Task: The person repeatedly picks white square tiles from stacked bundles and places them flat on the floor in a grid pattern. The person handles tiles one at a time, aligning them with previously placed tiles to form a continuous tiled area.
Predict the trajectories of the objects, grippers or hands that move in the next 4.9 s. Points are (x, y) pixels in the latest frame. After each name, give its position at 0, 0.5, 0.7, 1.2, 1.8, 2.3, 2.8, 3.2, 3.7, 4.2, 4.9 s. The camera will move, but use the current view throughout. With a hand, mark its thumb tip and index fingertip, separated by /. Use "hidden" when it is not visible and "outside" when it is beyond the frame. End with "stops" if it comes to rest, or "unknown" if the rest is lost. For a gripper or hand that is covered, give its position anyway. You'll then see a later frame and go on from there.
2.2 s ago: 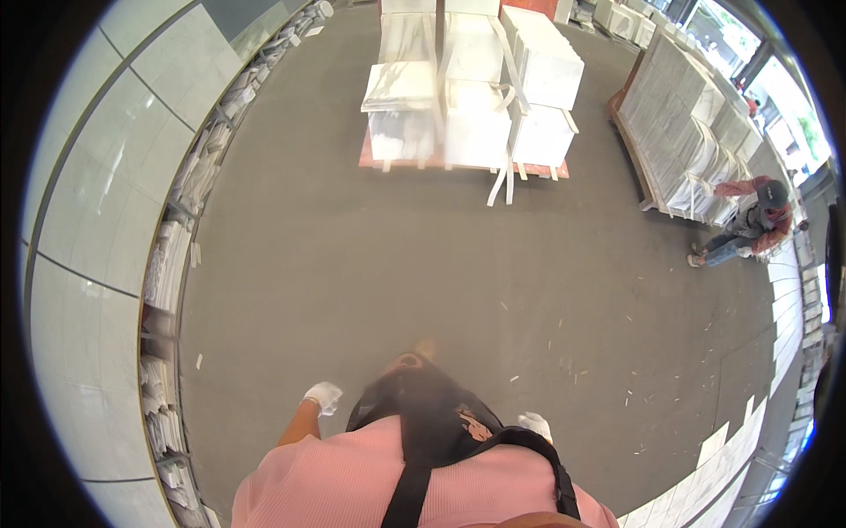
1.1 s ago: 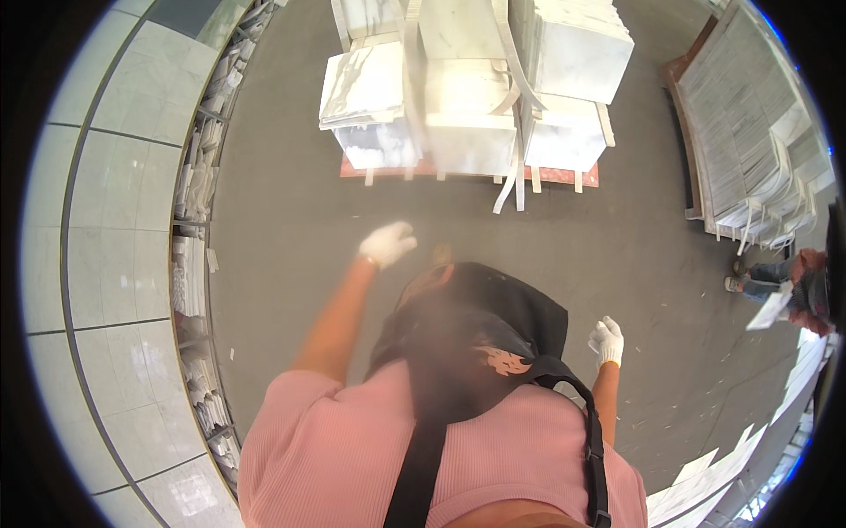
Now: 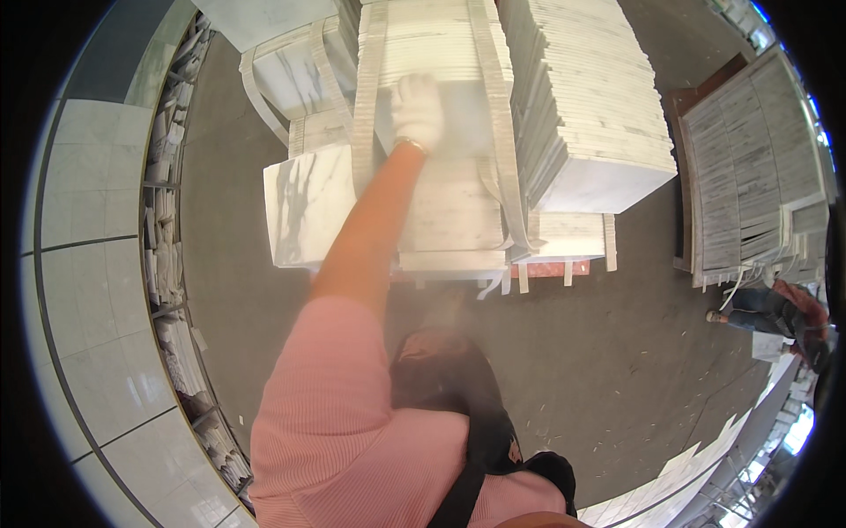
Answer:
white square marble tile: (443, 117) (444, 127) (446, 150) (432, 174) (447, 160) (438, 153) (474, 151) (462, 179) (407, 258) (332, 386) (313, 395)
left hand: (438, 108)/(427, 77) (440, 119)/(432, 108) (433, 149)/(431, 144) (419, 175)/(419, 176) (434, 150)/(434, 149) (439, 126)/(434, 124) (458, 149)/(457, 147) (452, 168)/(448, 171) (392, 272)/(383, 266) (297, 443)/(287, 412) (250, 369)/(255, 370)
right hand: (536, 455)/(540, 449) (537, 448)/(541, 442) (538, 447)/(539, 440) (537, 446)/(540, 440) (536, 448)/(538, 442) (519, 457)/(522, 450) (540, 440)/(540, 434) (539, 429)/(539, 426) (543, 363)/(549, 347) (419, 389)/(410, 367) (325, 391)/(332, 379)

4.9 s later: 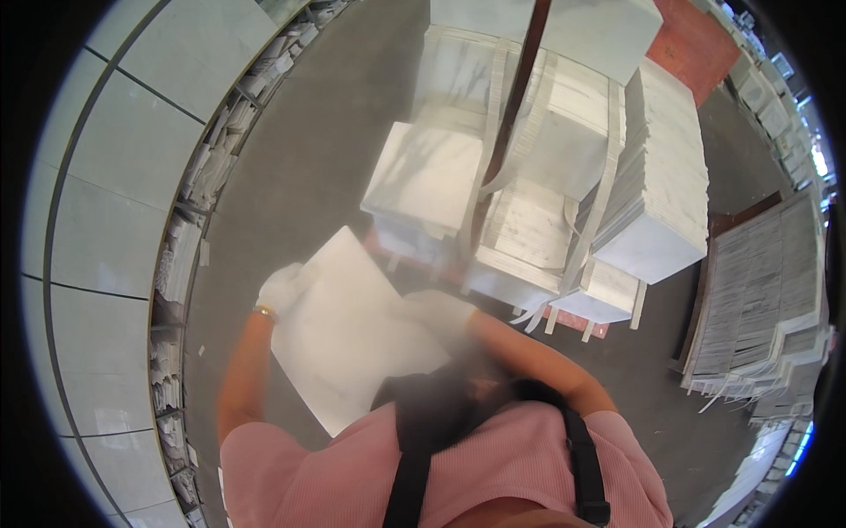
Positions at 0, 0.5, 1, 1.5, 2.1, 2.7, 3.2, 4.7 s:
white square marble tile: (354, 330) (321, 338) (324, 379) (318, 421) (315, 391) (307, 378) (308, 373) (312, 382)
white square marble tile: (555, 156) (555, 156) (555, 156) (555, 156) (555, 156) (555, 156) (555, 156) (541, 191)
long white packing strap: (516, 143) (516, 143) (527, 132) (515, 139) (529, 97) (528, 134) stops
long white packing strap: (604, 185) (604, 185) (604, 185) (604, 185) (604, 185) (604, 185) (636, 172) (622, 176)
left hand: (311, 270)/(306, 278) (273, 286)/(278, 300) (261, 342)/(270, 357) (260, 397)/(266, 412) (264, 365)/(268, 377) (262, 341)/(262, 355) (260, 332)/(263, 345) (261, 342)/(266, 354)
right hand: (400, 314)/(398, 313) (545, 194)/(548, 198) (498, 181)/(499, 187) (494, 167)/(486, 180) (501, 117)/(486, 131) (511, 233)/(514, 232) (603, 172)/(619, 161) (555, 195)/(552, 197)

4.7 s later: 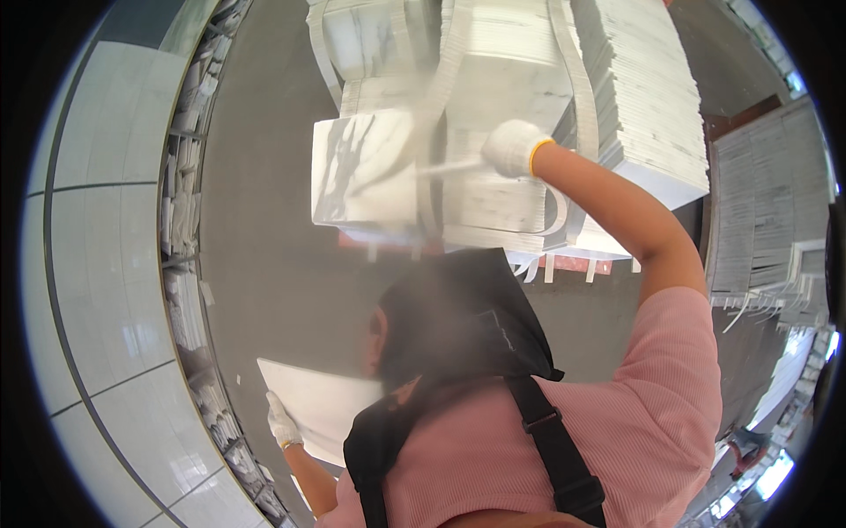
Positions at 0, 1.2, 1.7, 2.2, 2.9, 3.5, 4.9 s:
white square marble tile: (324, 407) (362, 237) (490, 340) (588, 425) (618, 465) (620, 496) outside
white square marble tile: (486, 164) (484, 469) (446, 498) (442, 490) (463, 474) (501, 527) outside
left hand: (267, 392)/(279, 394) (361, 217)/(355, 181) (534, 354)/(529, 311) (626, 440)/(623, 416) (642, 478)/(645, 458) (638, 508)/(640, 494) outside
right hand: (505, 163)/(504, 164) (468, 456)/(469, 450) (429, 482)/(429, 478) (427, 480)/(426, 476) (450, 467)/(446, 461) (494, 521)/(488, 517) outside

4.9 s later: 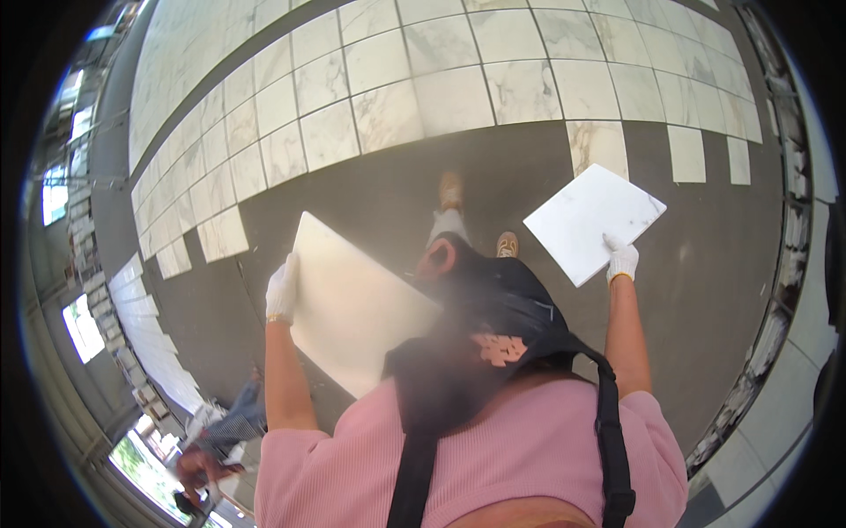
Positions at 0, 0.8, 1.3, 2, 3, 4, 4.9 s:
white square marble tile: (354, 306) (328, 316) (334, 314) (331, 310) (332, 292) (353, 321) (345, 312)
white square marble tile: (594, 222) (545, 139) (544, 136) (540, 159) (535, 163) (535, 156) (537, 153)
left hand: (293, 257)/(300, 266) (304, 256)/(297, 280) (309, 256)/(300, 279) (310, 252)/(299, 275) (321, 238)/(305, 259) (328, 269)/(320, 293) (328, 258)/(316, 281)
right hand: (604, 236)/(609, 232) (551, 166)/(553, 169) (550, 160)/(552, 164) (539, 198)/(536, 197) (530, 198)/(530, 206) (564, 149)/(576, 144) (558, 152)/(568, 142)

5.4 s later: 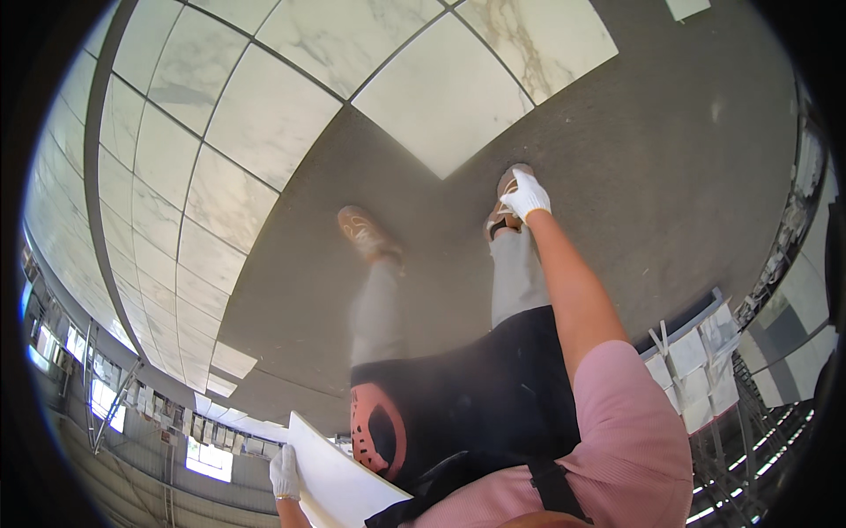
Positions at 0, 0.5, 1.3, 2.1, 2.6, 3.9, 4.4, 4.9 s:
white square marble tile: (337, 479) (352, 473) (288, 490) (317, 467) (315, 438) (290, 337) (290, 322) (309, 298)
left hand: (285, 446)/(295, 456) (293, 436)/(307, 443) (251, 425)/(249, 412) (303, 460)/(313, 415) (342, 437)/(338, 414) (291, 338)/(297, 328) (302, 325)/(309, 315) (318, 319)/(325, 317)
right hand: (502, 199)/(515, 170) (410, 381)/(397, 370) (330, 521)/(325, 508) (411, 440)/(398, 389) (409, 417)/(398, 398) (336, 308)/(351, 300) (329, 327)/(334, 315) (351, 272)/(365, 271)

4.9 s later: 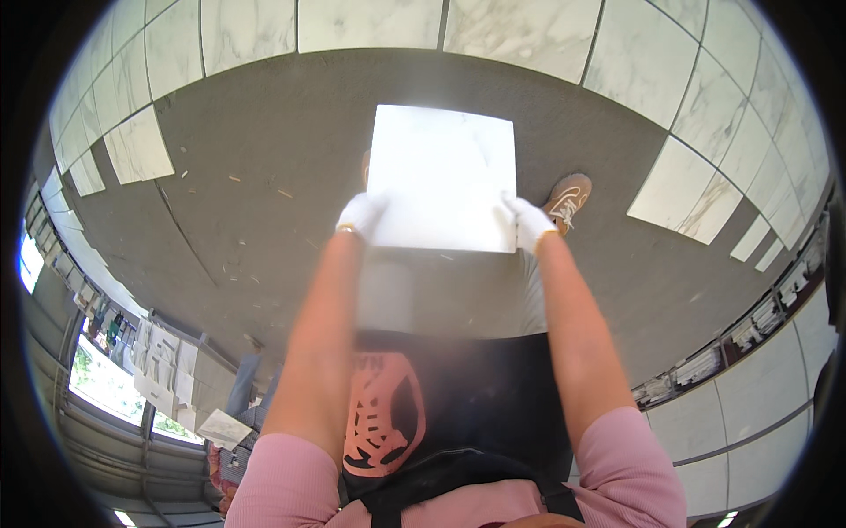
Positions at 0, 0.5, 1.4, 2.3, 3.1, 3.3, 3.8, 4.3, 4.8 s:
white square marble tile: (442, 178) (490, 151) (496, 129) (498, 125) stops
left hand: (383, 201)/(381, 204) (423, 161)/(417, 171) (439, 141)/(424, 150) (442, 142)/(425, 149) (437, 137)/(419, 140) (426, 152)/(409, 155) (340, 324)/(332, 318) (300, 377)/(305, 364) (498, 422)/(503, 418)
right hand: (508, 200)/(500, 207) (554, 182)/(543, 189) (551, 161)/(546, 169) (549, 156)/(547, 167) (542, 156)/(552, 170) (540, 204)/(541, 199) (528, 248)/(535, 252) (601, 274)/(604, 297) (720, 241)/(724, 259)

